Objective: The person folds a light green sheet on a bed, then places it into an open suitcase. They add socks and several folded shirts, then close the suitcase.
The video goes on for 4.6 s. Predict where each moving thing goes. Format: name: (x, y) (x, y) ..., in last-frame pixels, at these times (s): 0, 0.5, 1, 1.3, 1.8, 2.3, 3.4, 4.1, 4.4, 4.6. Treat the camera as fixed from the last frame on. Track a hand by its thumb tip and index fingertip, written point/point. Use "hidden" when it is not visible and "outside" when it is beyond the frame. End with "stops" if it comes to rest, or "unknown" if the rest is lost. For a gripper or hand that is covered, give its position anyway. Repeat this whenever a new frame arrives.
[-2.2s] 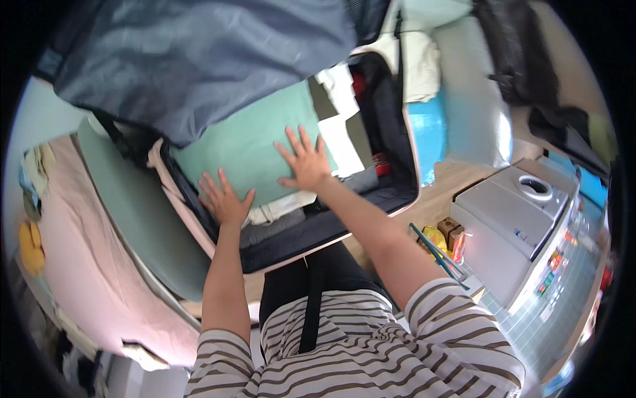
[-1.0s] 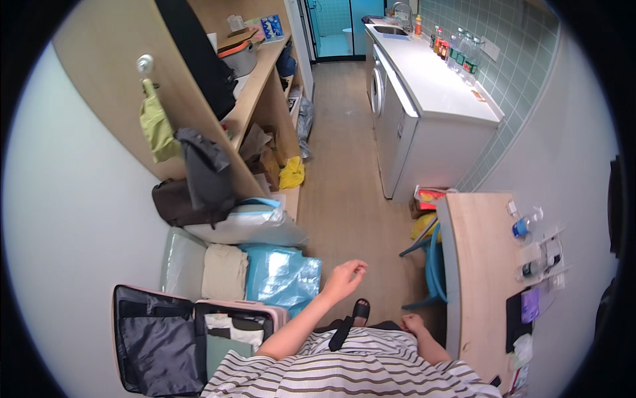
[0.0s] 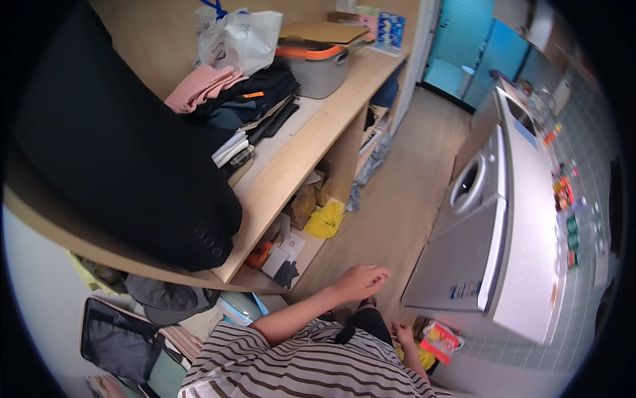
red socks with beige patch and black characters: (214, 232) (214, 232) (214, 232) (214, 232) (214, 232) (207, 234) (280, 160) (287, 125) (289, 131) (310, 135)
rolled red socks with black pattern: hidden hidden hidden hidden (218, 207) (213, 215) (281, 140) (303, 121) (304, 119) hidden
white socks with green cuffs: (225, 245) (225, 245) (225, 245) (225, 245) (225, 245) (224, 246) (301, 167) (294, 150) (270, 163) (273, 172)
left hand: (380, 281)/(385, 276) (351, 214)/(349, 206) (255, 187)/(237, 188) (207, 213)/(197, 202) (180, 245)/(167, 236) (187, 228)/(193, 240) (296, 143)/(256, 147) (281, 141)/(276, 136) (265, 146)/(264, 145) (266, 159)/(270, 163)
right hand: (394, 322)/(390, 325) (376, 165)/(367, 164) (290, 150)/(276, 141) (231, 172)/(198, 150) (210, 171)/(179, 156) (206, 163)/(180, 154) (274, 141)/(263, 147) (293, 102)/(277, 115) (295, 111)/(283, 114) (315, 119)/(299, 117)

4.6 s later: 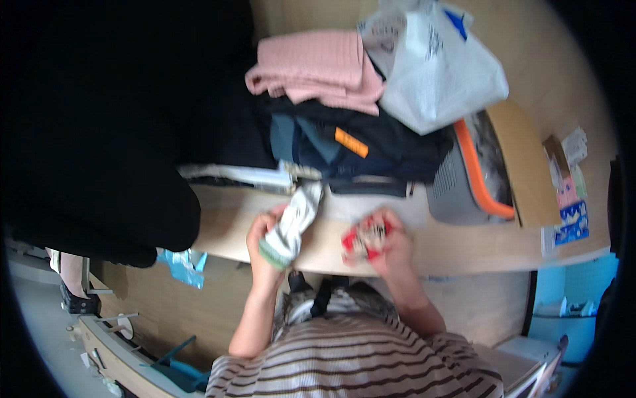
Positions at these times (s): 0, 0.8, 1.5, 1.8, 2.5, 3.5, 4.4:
red socks with beige patch and black characters: (366, 239) (301, 281) (178, 339) (157, 345) (122, 305) (106, 294) (109, 291)
white socks with green cuffs: (291, 225) (311, 310) (205, 366) (169, 358) (129, 322) (105, 306) (107, 302)
small red patterned sock bundle: hidden hidden hidden hidden (103, 246) hidden (153, 249)
left hand: (282, 221)/(278, 230) (309, 298)/(292, 275) (190, 371)/(187, 360) (160, 349)/(152, 347) (116, 306)/(115, 301) (95, 286)/(103, 283) (97, 281)/(107, 278)
right hand: (381, 241)/(373, 219) (319, 274)/(310, 261) (179, 339)/(167, 324) (160, 349)/(144, 333) (115, 289)/(111, 289) (152, 242)/(155, 244) (155, 250)/(161, 247)

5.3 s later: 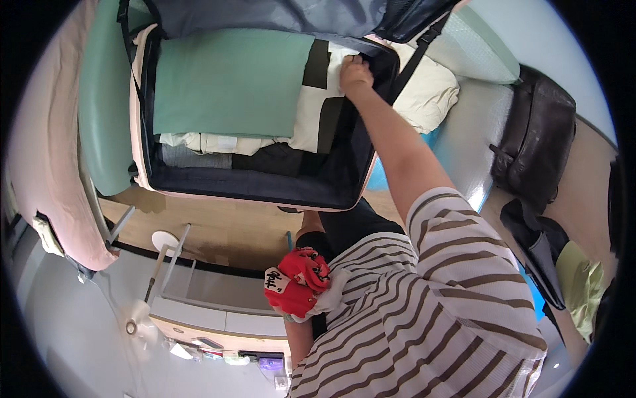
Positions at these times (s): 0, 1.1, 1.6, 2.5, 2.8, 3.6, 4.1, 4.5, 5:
red socks with beige patch and black characters: (286, 292) (233, 278) (162, 316) (179, 298) (188, 300) (191, 296) (193, 279) (187, 266) (172, 259)
rolled red socks with black pattern: (309, 270) (250, 256) (160, 301) (189, 279) (199, 283) (202, 275) (200, 254) (179, 209) (214, 135)
white socks with green cuffs: (327, 297) (271, 283) (187, 315) (209, 300) (218, 304) (222, 299) (217, 288) (205, 284) (193, 274)
small red patterned sock bundle: hidden (296, 200) (159, 226) (204, 156) (197, 153) (202, 141) (176, 157) stops
beige and white sock bundle: hidden (263, 186) (124, 227) (190, 143) hidden hidden hidden hidden hidden
left hand: (258, 294)/(276, 259) (243, 259)/(227, 260) (150, 304)/(148, 289) (200, 276)/(181, 272) (204, 283)/(201, 272) (209, 285)/(204, 266) (182, 276)/(188, 254) (168, 274)/(176, 253) (160, 269)/(173, 248)
right hand: (344, 76)/(351, 60) (268, 203)/(263, 183) (119, 219)/(131, 228) (197, 142)/(198, 137) (187, 137)/(188, 126) (207, 132)/(210, 127) (175, 205)/(175, 191) (182, 206)/(182, 190) (221, 137)/(232, 135)

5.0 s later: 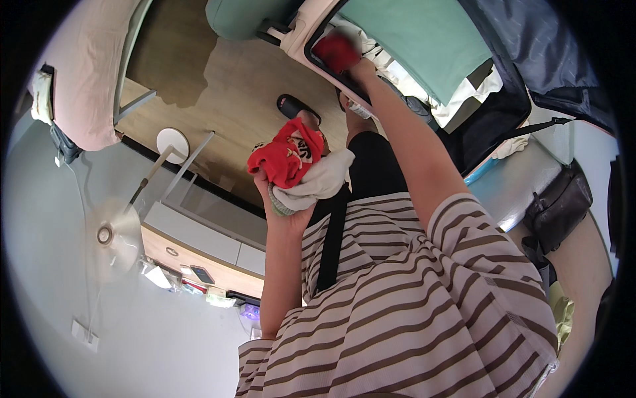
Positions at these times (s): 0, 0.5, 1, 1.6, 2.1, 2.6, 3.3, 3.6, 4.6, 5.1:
red socks with beige patch and black characters: (286, 155) (285, 151) (263, 155) (206, 194) (227, 186) (181, 196) (202, 214) (228, 229) (311, 245) (279, 241)
white socks with green cuffs: (314, 184) (316, 177) (301, 188) (286, 200) (269, 214) (294, 194) (286, 254) (300, 266) (380, 282) (360, 251)
left hand: (258, 161)/(291, 141) (259, 162)/(279, 138) (249, 163)/(251, 137) (220, 191)/(186, 158) (201, 201)/(189, 185) (137, 221)/(122, 192) (194, 224)/(167, 188) (221, 232)/(193, 198) (310, 191)/(320, 155) (275, 211)/(264, 166)
right hand: (347, 60)/(353, 64) (345, 82)/(344, 75) (273, 156)/(276, 134) (232, 239)/(187, 178) (224, 148)/(204, 152) (267, 161)/(226, 137) (210, 206)/(202, 194) (229, 236)/(211, 207) (364, 233)/(342, 224) (334, 216)/(305, 162)

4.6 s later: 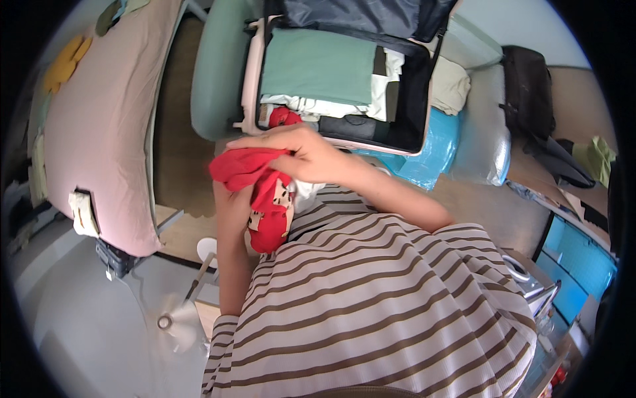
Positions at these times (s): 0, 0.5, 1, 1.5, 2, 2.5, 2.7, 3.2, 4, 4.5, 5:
red socks with beige patch and black characters: (260, 189) (246, 199) (244, 192) (245, 190) (244, 189) (233, 183) (236, 181) (230, 193) (244, 188) (238, 194) (241, 187)
white socks with green cuffs: (307, 191) (289, 182) (279, 194) (281, 190) (285, 191) (275, 185) (273, 182) (277, 199) (288, 198) stops
left hand: (253, 168)/(251, 150) (237, 178)/(228, 163) (230, 206)/(235, 188) (237, 198)/(232, 180) (217, 196)/(217, 186) (223, 200)/(221, 185) (235, 189)/(231, 178) (228, 195)/(214, 179) (243, 192)/(226, 180) (234, 197)/(222, 181) (228, 189)/(225, 192)
right hand: (267, 158)/(242, 149) (260, 166)/(233, 146) (244, 183)/(236, 166) (256, 172)/(243, 157) (259, 176)/(256, 163) (246, 159)/(245, 143) (249, 161)/(242, 151) (246, 186)/(236, 164) (253, 188)/(246, 178) (259, 200)/(259, 192) (252, 190)/(251, 183)

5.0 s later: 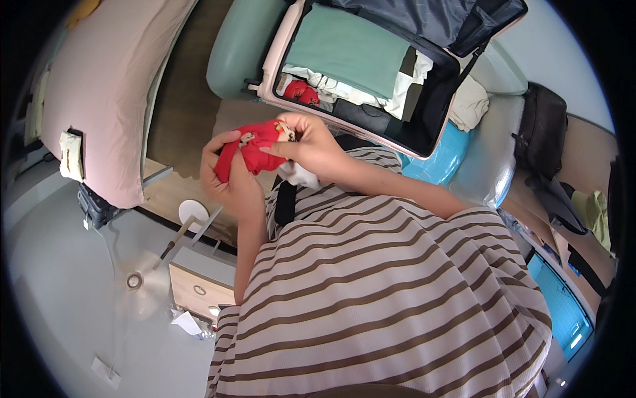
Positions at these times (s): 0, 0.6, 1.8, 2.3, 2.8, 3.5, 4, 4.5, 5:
red socks with beige patch and black characters: (254, 148) (259, 126) (299, 93) (324, 109) (320, 106) (323, 106) (323, 106) hidden hidden
white socks with green cuffs: (299, 174) (301, 163) (323, 144) hidden hidden hidden hidden hidden hidden
left hand: (239, 148)/(236, 150) (260, 131)/(246, 128) (297, 135)/(281, 120) (309, 187)/(306, 180) (332, 188)/(331, 182) (330, 184)/(329, 179) (341, 180)/(340, 177) (454, 236)/(457, 233) (483, 287)/(488, 286)
right hand: (265, 154)/(266, 146) (275, 130)/(277, 117) (301, 95)/(307, 87) (333, 112)/(341, 113) (327, 117)/(337, 113) (362, 124)/(367, 125) (401, 175)/(400, 179) (394, 246)/(390, 245) (436, 257)/(434, 254)

